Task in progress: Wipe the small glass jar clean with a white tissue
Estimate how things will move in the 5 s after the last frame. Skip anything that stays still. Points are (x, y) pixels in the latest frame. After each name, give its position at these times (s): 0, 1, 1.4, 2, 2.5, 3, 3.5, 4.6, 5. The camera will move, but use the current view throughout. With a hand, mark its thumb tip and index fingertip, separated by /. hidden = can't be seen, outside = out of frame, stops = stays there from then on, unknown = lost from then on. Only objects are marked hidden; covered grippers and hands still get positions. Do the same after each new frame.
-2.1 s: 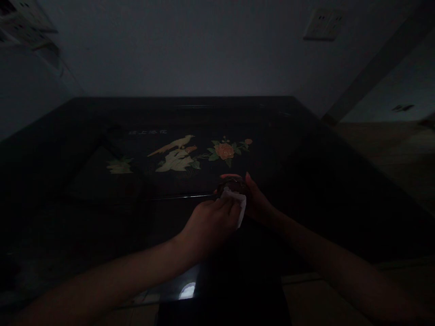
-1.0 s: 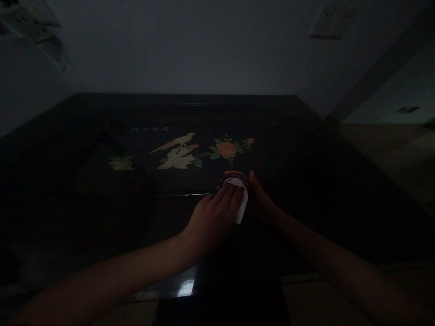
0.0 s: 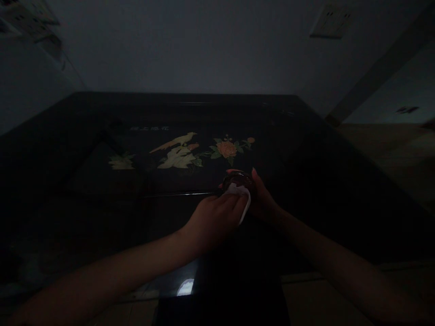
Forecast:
left hand: (236, 210)/(247, 197) (238, 213)/(252, 196) (237, 212)/(250, 198) (231, 207)/(240, 198) (240, 214)/(250, 200) (230, 204)/(239, 190) (240, 213)/(247, 198) (235, 210)/(248, 194) (237, 213)/(250, 198)

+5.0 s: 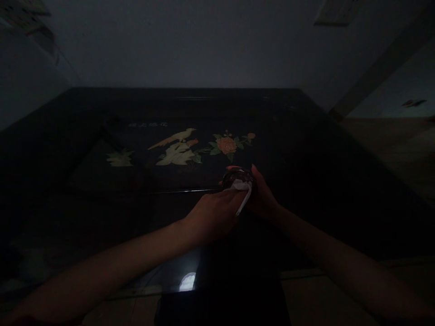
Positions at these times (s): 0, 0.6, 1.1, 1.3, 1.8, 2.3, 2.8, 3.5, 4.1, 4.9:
left hand: (237, 210)/(250, 194) (231, 201)/(241, 186) (239, 210)/(245, 195) (243, 211)/(252, 194) (232, 200)/(241, 187) (239, 210)/(250, 194) (239, 209)/(249, 193) (232, 204)/(243, 185) (235, 206)/(244, 197) (236, 207)/(252, 188)

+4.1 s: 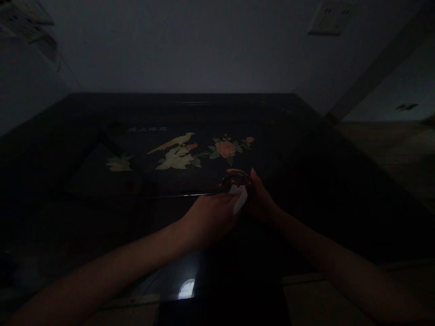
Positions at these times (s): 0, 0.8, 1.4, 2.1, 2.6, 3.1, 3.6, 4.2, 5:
small clear glass jar: (237, 185) (237, 184) (242, 180) (253, 172) (252, 175) (257, 173) (236, 187) (223, 198) (220, 187)
white tissue: (239, 196) (241, 189) (241, 190) (223, 189) (224, 192) (228, 191) (229, 189) stops
left hand: (235, 211)/(243, 202) (236, 212)/(251, 192) (232, 205)/(245, 193) (218, 195)/(229, 186) (236, 220)/(246, 195) (245, 218)/(256, 193) (219, 183)/(236, 181) (224, 196)/(234, 189) (203, 173)/(225, 180)
right hand: (249, 167)/(229, 172) (250, 166)/(231, 172) (255, 163)/(237, 167) (271, 156)/(251, 157) (269, 156)/(249, 155) (274, 155)/(252, 158) (246, 176)/(228, 172) (239, 181)/(212, 185) (229, 182)/(224, 168)

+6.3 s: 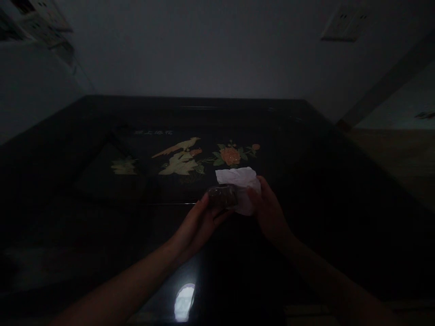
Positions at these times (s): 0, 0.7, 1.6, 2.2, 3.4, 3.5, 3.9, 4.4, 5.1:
white tissue: (241, 186) (232, 190) (224, 192) (225, 189) (235, 183) (237, 184) (224, 195) (236, 185) (227, 193)
left hand: (209, 191)/(224, 188) (210, 195)/(227, 193) (210, 194)/(219, 184) (213, 201)/(226, 194) (218, 204)/(223, 186) (218, 202)/(223, 186) (223, 204)/(226, 196) (224, 206)/(229, 191) (222, 203)/(227, 196)
right hand: (246, 188)/(243, 183) (240, 199)/(229, 179) (238, 211)/(229, 182) (230, 215)/(223, 190) (242, 197)/(235, 176) (243, 200)/(237, 177) (235, 215)/(219, 195) (241, 196)/(235, 175) (237, 211)/(225, 187)

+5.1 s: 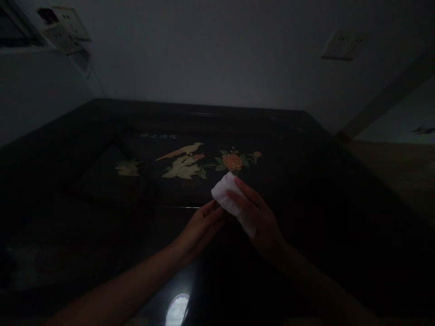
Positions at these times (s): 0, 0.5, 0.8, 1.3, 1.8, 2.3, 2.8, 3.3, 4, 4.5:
small clear glass jar: (226, 200) (227, 202) (226, 201) (226, 209) (231, 208) stops
white tissue: (230, 198) (235, 190) (235, 196) (232, 204) (239, 198) (232, 205) (241, 198) (232, 207) (242, 199) (241, 199)
left hand: (225, 207)/(229, 201) (220, 202)/(228, 200) (224, 207)/(229, 200) (234, 223)/(232, 201) (233, 217)/(232, 200) (238, 224)/(234, 205) (234, 218)/(232, 201) (238, 222)/(236, 205) (233, 217)/(233, 201) (233, 217)/(234, 201)
right hand: (239, 216)/(229, 192) (237, 214)/(232, 181) (259, 200)/(233, 190) (237, 214)/(228, 193) (249, 191)/(234, 189) (232, 224)/(227, 199) (250, 190)/(236, 190) (233, 221)/(226, 200) (249, 198)/(240, 187) (241, 206)/(235, 185)

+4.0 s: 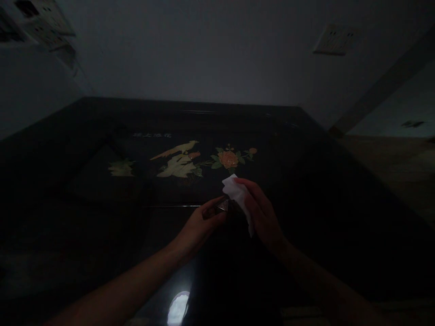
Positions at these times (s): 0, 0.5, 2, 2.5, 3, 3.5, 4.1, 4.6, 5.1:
white tissue: (237, 195) (236, 195) (243, 195) (232, 203) (237, 195) (236, 197) (228, 206) (236, 195) (230, 202)
left hand: (229, 213)/(229, 198) (229, 213)/(230, 197) (232, 216)/(230, 196) (232, 217)/(230, 199) (230, 215)/(229, 197) (232, 217)/(229, 198) stops
right hand: (244, 193)/(235, 183) (237, 202)/(230, 181) (258, 187)/(236, 181) (233, 211)/(224, 188) (242, 199)/(231, 183) (239, 201)/(227, 185) (227, 222)/(219, 193) (245, 189)/(231, 183) (232, 213)/(224, 191)

